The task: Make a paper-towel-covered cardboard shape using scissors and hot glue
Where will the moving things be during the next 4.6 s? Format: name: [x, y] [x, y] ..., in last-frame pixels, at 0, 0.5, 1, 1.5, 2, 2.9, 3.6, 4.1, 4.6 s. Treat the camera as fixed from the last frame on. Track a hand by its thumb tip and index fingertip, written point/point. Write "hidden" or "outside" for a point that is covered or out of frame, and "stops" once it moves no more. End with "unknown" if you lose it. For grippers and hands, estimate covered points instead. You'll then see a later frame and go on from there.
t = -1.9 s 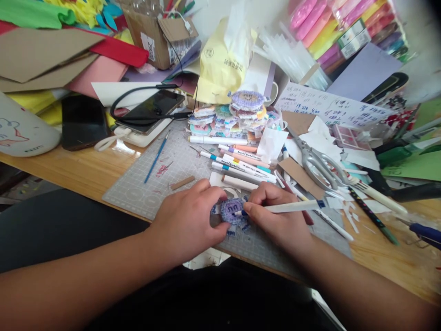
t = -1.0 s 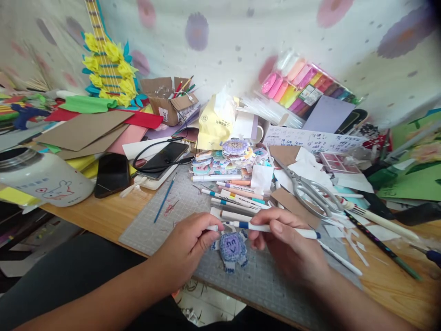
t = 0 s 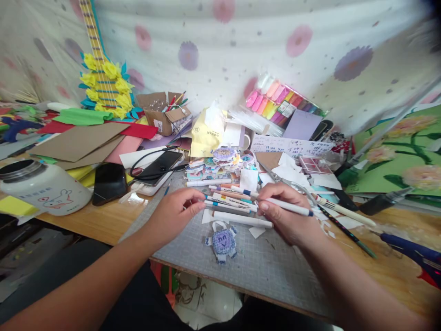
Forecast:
purple decorated cardboard shape: [223, 242] [222, 238] [212, 228] [215, 219] [193, 150] [227, 148] stops
white marker with dark blue ends: [279, 203] hidden hidden hidden [255, 196] stops
left hand: [208, 202]/[209, 200] [216, 221]/[219, 225] [211, 207]/[209, 210] [214, 213]/[217, 208] [196, 136]/[191, 133] [210, 139]/[209, 135] [192, 136]/[190, 140] unknown
right hand: [258, 202]/[259, 197] [259, 221]/[246, 197] [223, 196]/[218, 207] [215, 203]/[222, 196] [235, 207]/[235, 212] [238, 208]/[235, 212] [236, 207]/[234, 212] [236, 208]/[235, 215] [238, 211]/[232, 211]

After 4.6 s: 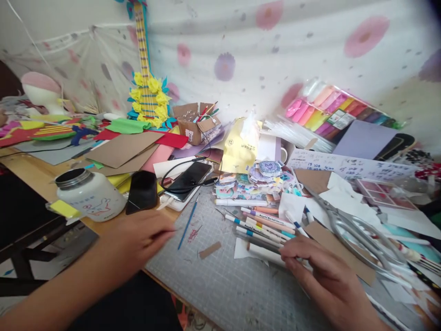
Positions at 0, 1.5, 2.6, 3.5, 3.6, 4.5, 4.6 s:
small brown cardboard strip: [209, 250] [209, 250] [209, 250] [227, 309] [238, 326] hidden hidden
left hand: [167, 235]/[168, 238] [226, 201]/[231, 202] [202, 224]/[206, 232] [204, 298]/[222, 286] [211, 328]/[232, 316] outside outside
right hand: [289, 261]/[283, 261] [290, 261]/[285, 266] [291, 270]/[286, 277] [294, 271]/[289, 279] [296, 266]/[291, 270] [302, 249]/[298, 252] [305, 247]/[300, 249]

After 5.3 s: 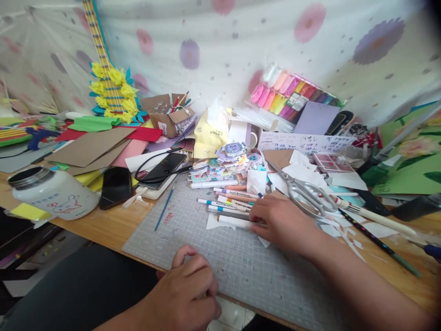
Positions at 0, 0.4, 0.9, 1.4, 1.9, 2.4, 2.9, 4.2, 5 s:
thick white marker: [240, 222] [241, 223] [246, 206] [234, 225] [237, 222] [232, 222] [234, 222] [244, 224] [233, 211]
white paper towel scrap: [214, 222] [213, 220] [214, 234] [195, 226] [195, 226] [195, 226] [195, 226] [198, 216] [196, 209]
left hand: [210, 300]/[216, 318] [201, 237]/[209, 238] [202, 231]/[201, 239] [201, 197]/[213, 199] [204, 199]/[213, 200] [213, 195]/[215, 198] [218, 194]/[218, 186] [189, 220]/[189, 226] [220, 210]/[223, 204]
right hand: [252, 225]/[255, 225] [255, 229]/[256, 228] [257, 212]/[260, 211] [248, 230]/[249, 230] [246, 228]/[248, 227] [247, 229]/[248, 228] [246, 229]/[248, 227] [278, 200]/[276, 205] [287, 263]/[275, 252]

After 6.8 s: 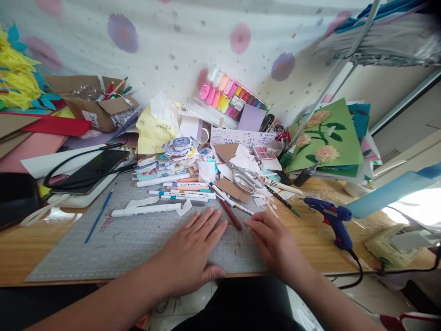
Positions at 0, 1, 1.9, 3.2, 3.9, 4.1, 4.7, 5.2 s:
thick white marker: [147, 210] [147, 210] [147, 210] [147, 210] [147, 210] [147, 210] [155, 204] [143, 197]
left hand: [223, 272]/[228, 224] [222, 277]/[238, 264] [145, 268]/[163, 246] [51, 252]/[129, 210] [9, 251]/[127, 194] [124, 215]/[138, 191] [142, 209]/[144, 209] [146, 195]/[144, 201]
right hand: [252, 232]/[241, 226] [258, 239]/[245, 229] [193, 276]/[181, 276] outside/[56, 311] [120, 282]/[112, 290] [174, 233]/[164, 233] [202, 206]/[193, 204] [188, 225]/[183, 225]

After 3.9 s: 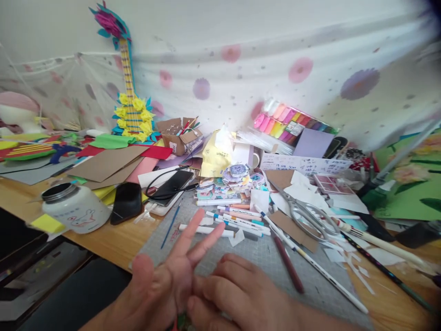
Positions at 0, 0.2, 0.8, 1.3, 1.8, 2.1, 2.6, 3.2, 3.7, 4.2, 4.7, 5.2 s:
thick white marker: [207, 230] [207, 230] [213, 225] [206, 216] [219, 246] [192, 207] [201, 211] [199, 211] [190, 214] stops
white paper towel scrap: [206, 221] [206, 221] [206, 221] [206, 221] [235, 269] [250, 257] hidden hidden hidden hidden hidden hidden
white marker with teal band: [238, 226] [238, 226] [238, 226] [238, 226] [238, 226] [238, 226] [238, 226] [238, 226] [238, 236] [235, 246] [239, 250] [242, 251]
grey marker: [243, 233] [243, 233] [243, 233] [243, 233] [243, 233] [243, 233] [243, 233] [243, 233] [240, 242] [237, 251] [240, 255] [244, 256]
white marker with blue band: [228, 220] [228, 220] [228, 220] [228, 220] [228, 220] [228, 220] [228, 220] [228, 220] [234, 232] [233, 242] [237, 246] [237, 243]
white marker with yellow band: [245, 222] [245, 222] [245, 222] [245, 222] [245, 222] [245, 222] [245, 222] [245, 222] [245, 222] [244, 224] [244, 224] [254, 227]
left hand: [148, 250]/[201, 215] [197, 233]/[206, 212] [204, 227]/[204, 227] [210, 216]/[207, 221] [223, 239]/[224, 244] [190, 215]/[187, 213] [198, 226]/[203, 226] [195, 226]/[199, 226] [213, 219]/[213, 225] [225, 224]/[228, 226] [223, 220]/[225, 225] [247, 229]/[247, 238]
right hand: [198, 306]/[191, 311] [241, 270]/[228, 264] [258, 240]/[248, 234] [243, 258]/[237, 255] [243, 268]/[228, 272] [258, 252]/[240, 254] [265, 247]/[252, 254] [263, 240]/[248, 238] [247, 247]/[247, 240] [254, 256]/[251, 253] [255, 261]/[256, 259] [256, 263]/[257, 258]

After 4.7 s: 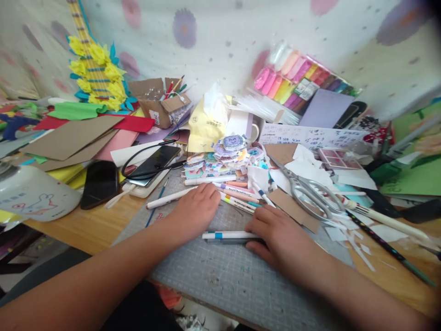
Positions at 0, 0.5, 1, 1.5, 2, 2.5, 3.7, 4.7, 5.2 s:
white marker with teal band: [231, 235] [234, 236] [233, 238] [232, 233] [233, 211] stops
grey marker: [233, 241] [235, 241] [235, 243] [234, 239] [234, 217] stops
white marker with blue band: [229, 233] [230, 226] [232, 217] [235, 204] stops
white marker with yellow band: [238, 203] [249, 205] [243, 203] [238, 201] stops
large silver scissors: [304, 188] [304, 188] [304, 188] [304, 188] [304, 188] [304, 188] [304, 188] [304, 184] [346, 174]
white paper towel strip: hidden hidden hidden hidden hidden hidden [297, 183] [267, 228] [267, 228]
left hand: [213, 200]/[217, 206] [242, 210]/[241, 218] [226, 205]/[226, 213] outside [215, 247]/[223, 238] [213, 215]/[222, 210] [203, 221]/[206, 208] [212, 232]/[215, 224] [211, 232]/[215, 225]
right hand: [250, 243]/[250, 240] [250, 244]/[252, 239] [251, 243]/[251, 238] [247, 243]/[246, 234] [292, 179]/[282, 178] [301, 176]/[299, 160] [302, 182]/[301, 175] [306, 183]/[307, 177] [346, 179]/[350, 173]

